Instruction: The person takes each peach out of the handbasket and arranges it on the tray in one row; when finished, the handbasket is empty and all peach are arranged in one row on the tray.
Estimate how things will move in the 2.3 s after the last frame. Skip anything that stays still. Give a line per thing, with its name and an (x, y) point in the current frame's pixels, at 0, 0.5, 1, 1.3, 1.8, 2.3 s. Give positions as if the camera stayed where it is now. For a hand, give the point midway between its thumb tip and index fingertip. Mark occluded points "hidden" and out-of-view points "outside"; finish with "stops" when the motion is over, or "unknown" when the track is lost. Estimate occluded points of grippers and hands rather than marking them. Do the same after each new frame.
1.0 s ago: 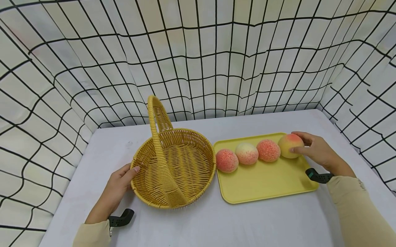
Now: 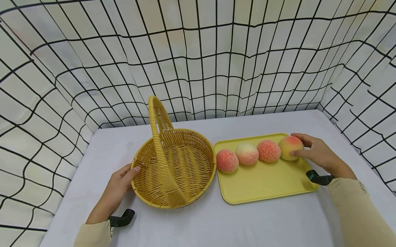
left hand: (133, 164) (133, 164) (133, 164) (131, 161) (125, 154) (120, 151)
right hand: (281, 143) (282, 143) (283, 141) (284, 138) (291, 130) (295, 128)

